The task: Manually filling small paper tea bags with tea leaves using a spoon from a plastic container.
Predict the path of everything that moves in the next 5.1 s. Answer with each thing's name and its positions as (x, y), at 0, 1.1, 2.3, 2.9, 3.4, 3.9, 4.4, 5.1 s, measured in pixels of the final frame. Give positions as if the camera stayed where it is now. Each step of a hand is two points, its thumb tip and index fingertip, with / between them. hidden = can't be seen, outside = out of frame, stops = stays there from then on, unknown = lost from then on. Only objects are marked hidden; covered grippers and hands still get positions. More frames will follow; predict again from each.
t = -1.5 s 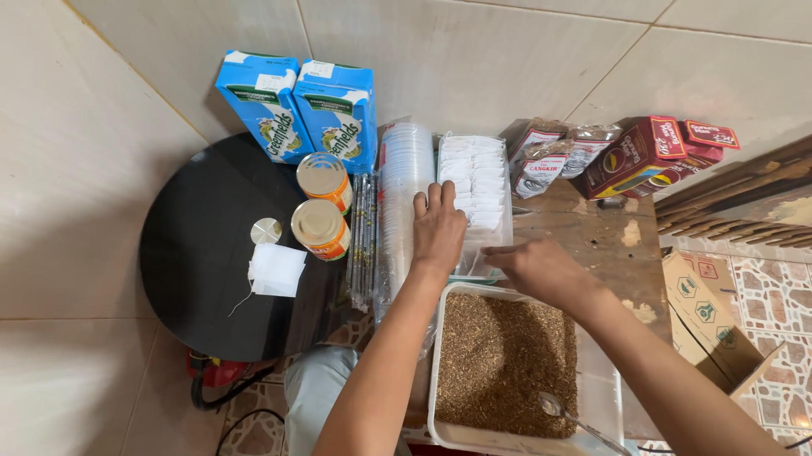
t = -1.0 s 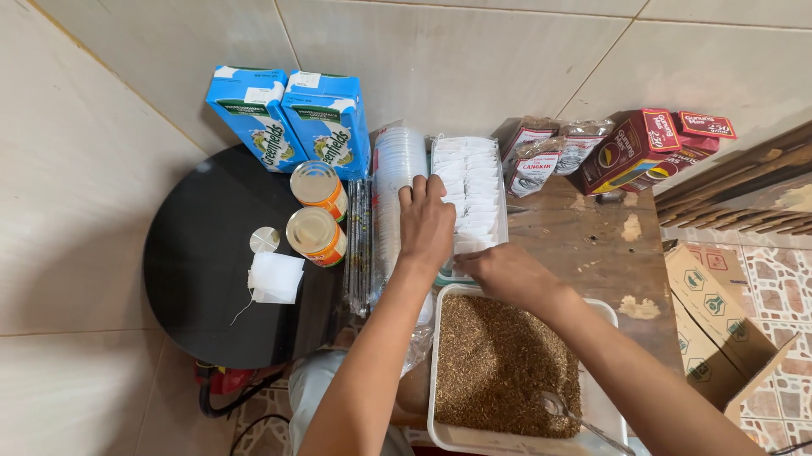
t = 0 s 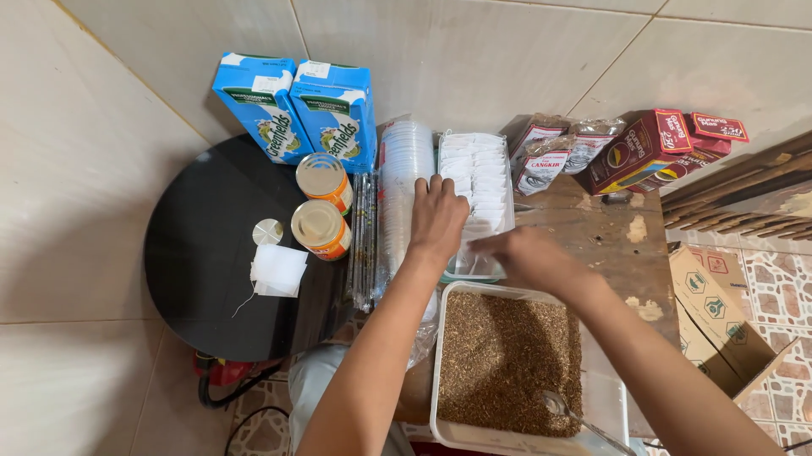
filled white tea bag: (467, 257) (479, 255) (479, 256) (469, 246) (472, 237) (472, 244) hidden hidden
left hand: (443, 223)/(453, 217) (455, 253)/(457, 241) (457, 251)/(461, 250) (444, 237)/(449, 239) (445, 236)/(450, 234) (452, 243)/(454, 234) (457, 239)/(462, 238) (458, 233)/(463, 238)
right hand: (491, 254)/(473, 251) (486, 264)/(484, 245) (495, 256)/(494, 250) (498, 254)/(493, 243) (490, 256)/(486, 246) (497, 251)/(493, 243) stops

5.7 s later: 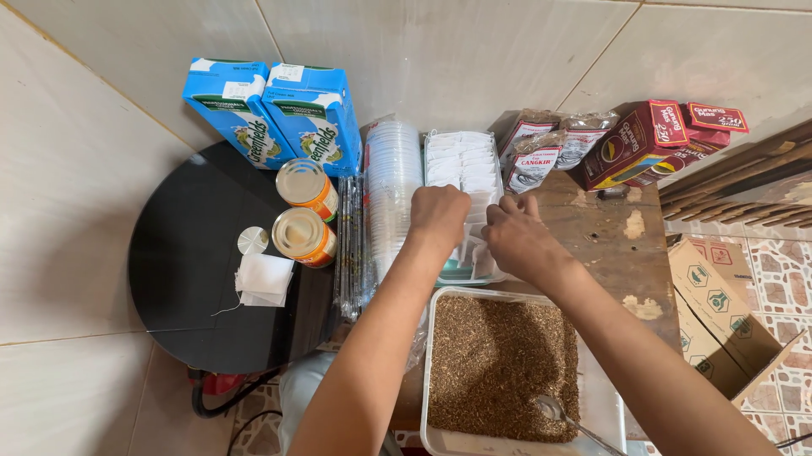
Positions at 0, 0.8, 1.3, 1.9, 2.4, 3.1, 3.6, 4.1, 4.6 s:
left hand: (445, 215)/(452, 224) (440, 230)/(447, 231) (443, 230)/(447, 237) (437, 233)/(443, 240) (440, 233)/(446, 238) (442, 235)/(447, 233) (447, 242)/(451, 211) (439, 245)/(440, 225) (440, 240)/(445, 231)
right hand: (496, 246)/(496, 242) (484, 249)/(482, 235) (490, 265)/(479, 256) (481, 240)/(480, 229) (483, 270)/(480, 273) (497, 244)/(491, 233) (486, 239)/(488, 234) (488, 254)/(488, 244) (499, 249)/(498, 235)

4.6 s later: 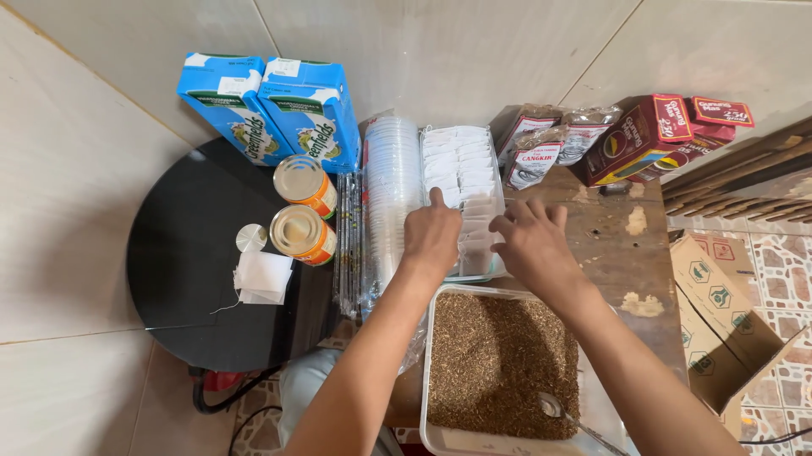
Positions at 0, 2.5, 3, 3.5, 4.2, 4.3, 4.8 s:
white paper tea bag: (264, 275) (259, 275) (177, 250) (346, 395) outside outside outside
left hand: (440, 238)/(445, 229) (267, 275)/(258, 274) (171, 258)/(170, 258) (327, 410)/(331, 385) outside outside outside

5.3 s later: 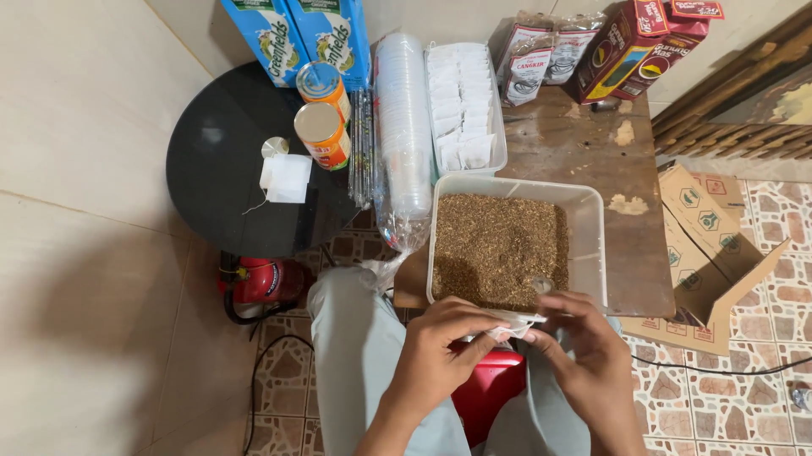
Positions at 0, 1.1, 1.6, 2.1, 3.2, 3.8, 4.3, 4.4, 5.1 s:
metal spoon: (556, 290) (556, 290) (556, 290) (556, 290) (565, 297) (545, 277) (532, 278) (533, 279) (563, 271)
white paper tea bag: (510, 332) (502, 326) (492, 328) (492, 320) (461, 288) (458, 282) (457, 284) (457, 287) (476, 268)
left hand: (503, 334)/(507, 324) (505, 330)/(506, 323) (515, 347)/(508, 316) (478, 313)/(504, 293) (488, 293)/(471, 268) (485, 285)/(471, 261) (484, 292)/(470, 266) (484, 295)/(469, 267) (498, 271)/(487, 250)
right hand: (529, 339)/(537, 310) (524, 334)/(511, 336) (519, 335)/(510, 333) (498, 328)/(488, 320) (587, 306)/(598, 308) (572, 275)/(563, 267) (554, 276)/(551, 266) (552, 274)/(550, 266) (617, 261)/(615, 254)

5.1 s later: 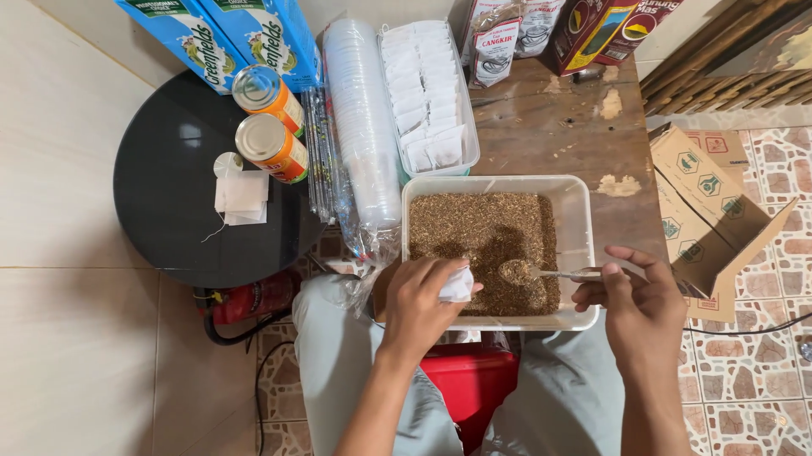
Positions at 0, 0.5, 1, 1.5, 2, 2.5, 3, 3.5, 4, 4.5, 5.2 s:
metal spoon: (553, 274) (534, 278) (542, 277) (549, 276) (499, 272) (546, 267) (532, 273) (525, 286) (547, 278) (499, 279) (531, 279)
white paper tea bag: (455, 285) (468, 287) (478, 289) (454, 285) (425, 288) (442, 282) (460, 283) (479, 291) (464, 284) (419, 291) (459, 289)
left hand: (480, 285)/(464, 265) (461, 287)/(478, 263) (490, 280)/(486, 259) (483, 283)/(454, 254) (453, 283)/(425, 253) (468, 279)/(445, 251) (471, 275)/(464, 251) (481, 284)/(482, 258) (485, 280)/(461, 252) (449, 285)/(416, 258) (463, 288)/(458, 257)
right hand: (611, 263)/(608, 254) (581, 265)/(579, 251) (514, 302)/(501, 270) (588, 286)/(595, 268) (517, 270)/(518, 247) (591, 265)/(598, 245) (581, 264)/(591, 243) (543, 288)/(549, 256) (595, 288)/(604, 259) (519, 275)/(526, 252) (583, 271)/(596, 244)

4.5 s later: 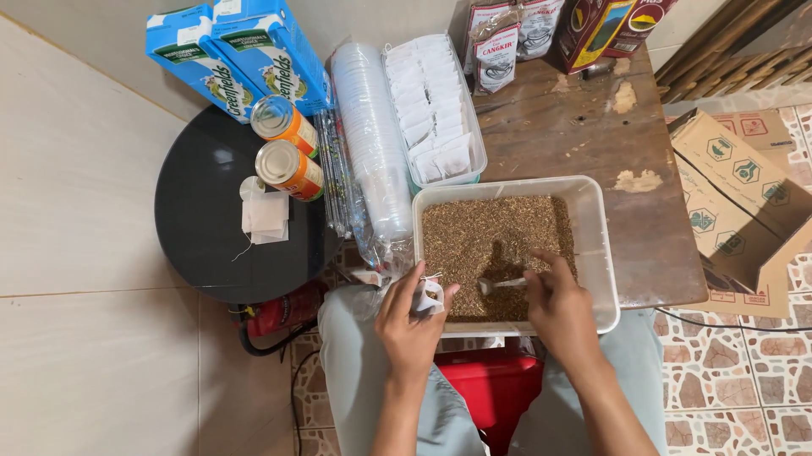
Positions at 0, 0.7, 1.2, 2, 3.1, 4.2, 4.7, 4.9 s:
metal spoon: (510, 282) (539, 281) (524, 307) (577, 295) (566, 303) hidden hidden hidden
white paper tea bag: (428, 298) (467, 294) (474, 299) (458, 287) (506, 293) (492, 285) stops
left hand: (457, 290)/(422, 266) (473, 292)/(463, 263) (474, 291)/(472, 264) (486, 283)/(450, 256) (497, 301)/(496, 284) (474, 284)/(476, 279) (477, 280)/(481, 273) (480, 280)/(483, 269)
right hand: (530, 277)/(536, 253) (590, 271)/(603, 243) (554, 319)/(554, 299) (604, 298)/(605, 295) (522, 301)/(519, 293) (514, 286)/(514, 280) (515, 283)/(516, 276) (511, 282)/(510, 274)

